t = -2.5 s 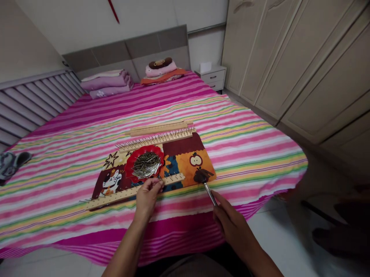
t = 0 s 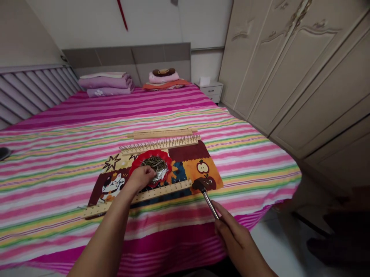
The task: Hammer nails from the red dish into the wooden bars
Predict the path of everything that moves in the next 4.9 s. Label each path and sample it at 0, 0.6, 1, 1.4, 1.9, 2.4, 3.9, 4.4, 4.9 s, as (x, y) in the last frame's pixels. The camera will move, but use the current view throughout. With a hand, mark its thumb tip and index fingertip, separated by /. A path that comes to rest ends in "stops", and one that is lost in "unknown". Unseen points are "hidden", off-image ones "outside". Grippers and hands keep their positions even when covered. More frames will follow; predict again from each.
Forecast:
claw hammer with metal shaft: (208, 201) (206, 206) (209, 204) (207, 204) (201, 205) (183, 197) (202, 200) stops
steel nail: (156, 175) (167, 190) (168, 188) (169, 187) (171, 186) (171, 187) hidden hidden hidden
steel nail: hidden hidden hidden hidden hidden hidden (154, 181) (161, 192) (163, 187)
left hand: (157, 173)/(155, 176) (166, 193)/(166, 190) (168, 188)/(166, 187) (170, 188)/(168, 187) (171, 188)/(172, 188) (170, 189)/(173, 191) (149, 182)/(152, 180) (162, 195)/(161, 191) (163, 190)/(163, 187)
right hand: (217, 219)/(209, 201) (213, 223)/(205, 204) (216, 221)/(208, 203) (214, 222)/(207, 204) (209, 221)/(201, 203) (191, 214)/(183, 194) (209, 217)/(203, 200) stops

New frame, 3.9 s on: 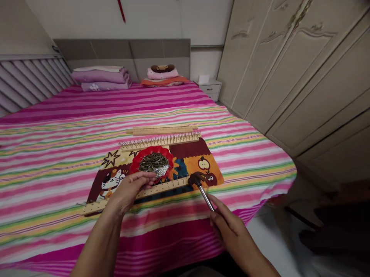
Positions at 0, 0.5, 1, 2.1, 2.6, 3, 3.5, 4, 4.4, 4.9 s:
claw hammer with metal shaft: (205, 195) (204, 198) (204, 197) (180, 196) (203, 194) (205, 196) (203, 199) (205, 198) (203, 199) (195, 196)
steel nail: (157, 177) (164, 188) (165, 183) (167, 185) hidden hidden hidden hidden hidden hidden
steel nail: hidden hidden hidden hidden hidden hidden hidden (155, 184) (161, 187) (163, 186)
left hand: (152, 178)/(155, 175) (165, 190)/(164, 187) (165, 186)/(164, 183) (168, 186)/(170, 185) (152, 176)/(153, 176) (148, 174)/(152, 173) (147, 173)/(148, 176) (156, 185)/(154, 186) (161, 188)/(161, 188) (162, 188)/(164, 188)
right hand: (212, 211)/(205, 195) (211, 214)/(204, 196) (211, 213)/(204, 196) (189, 209)/(180, 193) (210, 209)/(204, 194) (210, 212)/(204, 196) (210, 213)/(203, 197) (211, 213)/(203, 197) (209, 214)/(203, 198) (203, 212)/(196, 194)

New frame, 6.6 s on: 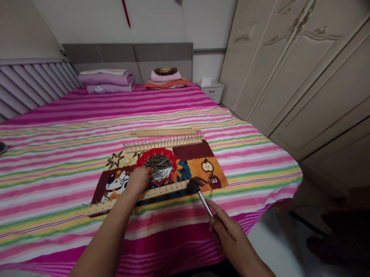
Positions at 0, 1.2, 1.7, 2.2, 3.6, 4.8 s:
claw hammer with metal shaft: (204, 202) (202, 203) (200, 204) (200, 205) (190, 200) (204, 198)
steel nail: hidden (159, 189) (156, 201) (155, 195) (161, 190) hidden
left hand: (151, 174)/(152, 177) (160, 190)/(158, 191) (155, 201)/(155, 199) (155, 196)/(153, 194) (160, 191)/(161, 190) (147, 177)/(150, 176)
right hand: (211, 217)/(205, 201) (209, 219)/(202, 202) (207, 220)/(200, 202) (207, 221)/(199, 204) (199, 216)/(190, 198) (211, 213)/(204, 198)

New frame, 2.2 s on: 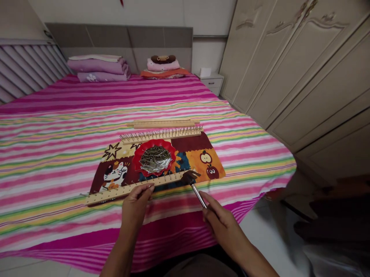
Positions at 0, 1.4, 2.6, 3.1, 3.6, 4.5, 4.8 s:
claw hammer with metal shaft: (198, 194) (189, 189) (202, 188) (201, 189) (199, 192) stops
steel nail: (153, 185) (159, 181) hidden hidden hidden hidden hidden
left hand: (154, 186)/(152, 184) (159, 182)/(159, 181) (145, 167)/(148, 167) (144, 166)/(145, 163) (143, 164)/(141, 162) (147, 170)/(150, 171) (146, 169)/(150, 171)
right hand: (205, 209)/(197, 193) (197, 203)/(189, 187) (209, 201)/(202, 187) (206, 201)/(201, 187) (205, 204)/(199, 189) stops

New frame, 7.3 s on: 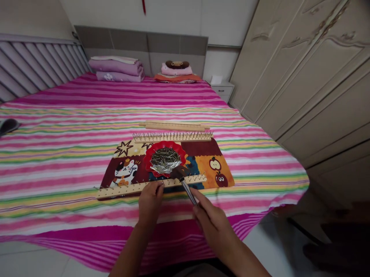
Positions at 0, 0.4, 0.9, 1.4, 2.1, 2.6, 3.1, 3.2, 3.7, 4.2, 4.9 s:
claw hammer with metal shaft: (188, 190) (206, 199) (206, 200) (204, 202) (203, 203) (201, 204) (183, 197) (177, 195) (167, 195) (207, 192) (209, 197)
steel nail: hidden hidden hidden (154, 172) (152, 182) (154, 182) (156, 184) (157, 183) (156, 186) hidden hidden
left hand: (162, 185)/(163, 185) (154, 168)/(154, 169) (157, 167)/(155, 169) (152, 172)/(150, 169) (153, 184)/(151, 181) (154, 183)/(151, 183) (156, 185)/(155, 184) (155, 185)/(156, 184) (155, 187)/(157, 186) (149, 172)/(150, 171) (160, 166)/(161, 170)
right hand: (195, 208)/(187, 191) (213, 215)/(206, 198) (213, 217)/(206, 198) (211, 219)/(204, 201) (211, 219)/(203, 202) (209, 221)/(201, 202) (191, 213)/(182, 196) (185, 210)/(176, 194) (176, 208)/(165, 192) (214, 208)/(208, 193) (214, 211)/(209, 195)

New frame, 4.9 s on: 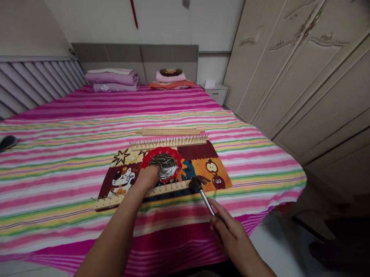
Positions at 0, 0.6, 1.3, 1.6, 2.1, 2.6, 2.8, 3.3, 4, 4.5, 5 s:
claw hammer with metal shaft: (206, 200) (203, 202) (200, 206) (200, 207) (198, 208) (197, 208) (197, 208) (167, 202) (160, 203) (194, 210) (194, 220)
wooden bar partly filled with nails: (151, 192) (151, 192) (151, 192) (151, 192) (151, 192) (151, 192) (151, 192) (151, 192) (151, 192) (152, 193) (160, 191)
steel nail: hidden (146, 175) (145, 206) (144, 218) (142, 199) (145, 192) (146, 192) (148, 193) (149, 194) hidden hidden
left hand: (158, 173)/(159, 176) (147, 173)/(144, 175) (133, 229)/(134, 233) (142, 226)/(144, 228) (140, 200)/(138, 199) (145, 192)/(143, 192) (146, 192)/(144, 192) (147, 195)/(148, 195) (147, 196)/(149, 195) (108, 207)/(107, 204) (109, 209)/(109, 205)
right hand: (211, 214)/(206, 199) (209, 216)/(203, 200) (206, 222)/(199, 204) (204, 222)/(199, 204) (204, 224)/(197, 205) (203, 224)/(197, 207) (202, 224)/(196, 206) (176, 217)/(166, 201) (169, 215)/(158, 199) (200, 227)/(195, 208) (199, 239)/(192, 217)

